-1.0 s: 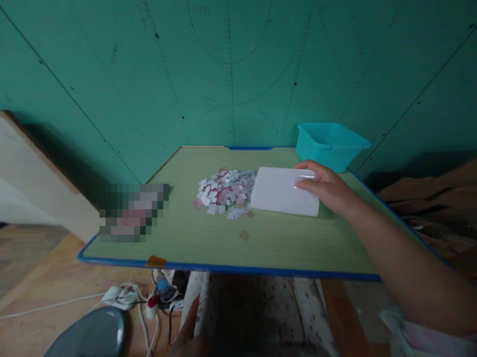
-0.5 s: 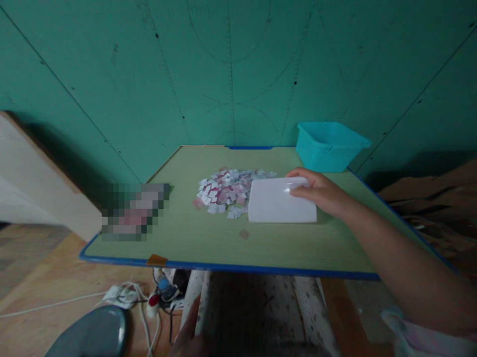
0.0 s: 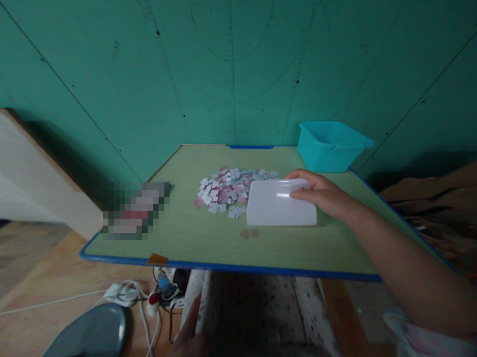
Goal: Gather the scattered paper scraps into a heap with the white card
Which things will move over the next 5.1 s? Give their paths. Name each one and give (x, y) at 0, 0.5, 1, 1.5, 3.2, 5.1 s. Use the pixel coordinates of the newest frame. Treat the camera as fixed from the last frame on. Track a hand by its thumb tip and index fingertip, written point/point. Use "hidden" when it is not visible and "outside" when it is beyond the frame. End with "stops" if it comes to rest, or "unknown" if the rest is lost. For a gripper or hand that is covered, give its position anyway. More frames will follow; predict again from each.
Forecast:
white card: (281, 203) (280, 193) (279, 193) (277, 196) (274, 215) (268, 226)
left hand: (210, 337)/(191, 305) (212, 335)/(201, 300) (215, 335)/(196, 302) (214, 336)/(196, 301) (213, 334)/(192, 303) (212, 334)/(194, 304)
right hand: (292, 194)/(286, 182) (290, 187)/(287, 178) (289, 187)/(287, 177) (288, 189)/(285, 178) (284, 205)/(277, 193) (281, 219)/(277, 208)

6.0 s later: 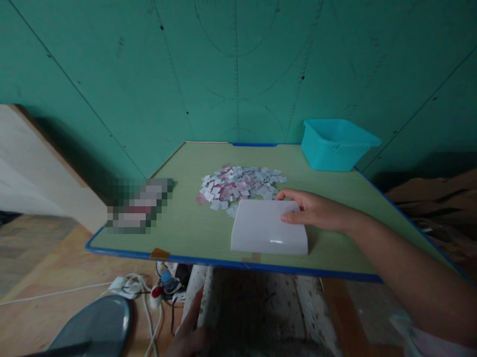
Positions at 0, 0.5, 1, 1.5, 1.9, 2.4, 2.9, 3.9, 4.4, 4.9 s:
white card: (269, 227) (269, 227) (269, 228) (267, 236) (266, 243) (265, 204) (276, 184) (277, 211) (288, 205) (291, 204)
right hand: (282, 220)/(277, 208) (282, 220)/(277, 209) (282, 221)/(276, 211) (281, 228)/(278, 221) (280, 235)/(276, 225) (282, 202)/(281, 193) (289, 183)/(290, 176) (286, 202)/(283, 193) (294, 195)/(292, 186) (297, 193)/(296, 186)

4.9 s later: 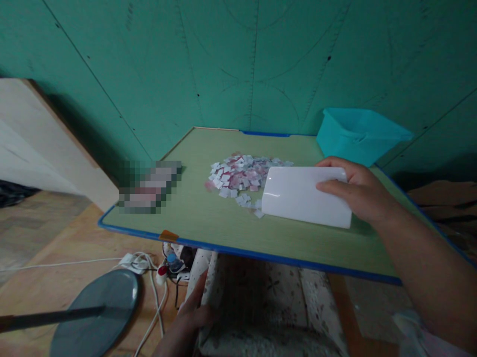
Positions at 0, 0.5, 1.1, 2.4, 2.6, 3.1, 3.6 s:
white card: (306, 196) (307, 195) (292, 196) (291, 201) (283, 208) (278, 213) (275, 223)
right hand: (315, 186)/(313, 177) (316, 182)/(315, 175) (304, 188)/(301, 178) (300, 192)/(298, 183) (296, 202)/(293, 195) (294, 207)/(290, 200) (293, 217)/(286, 208)

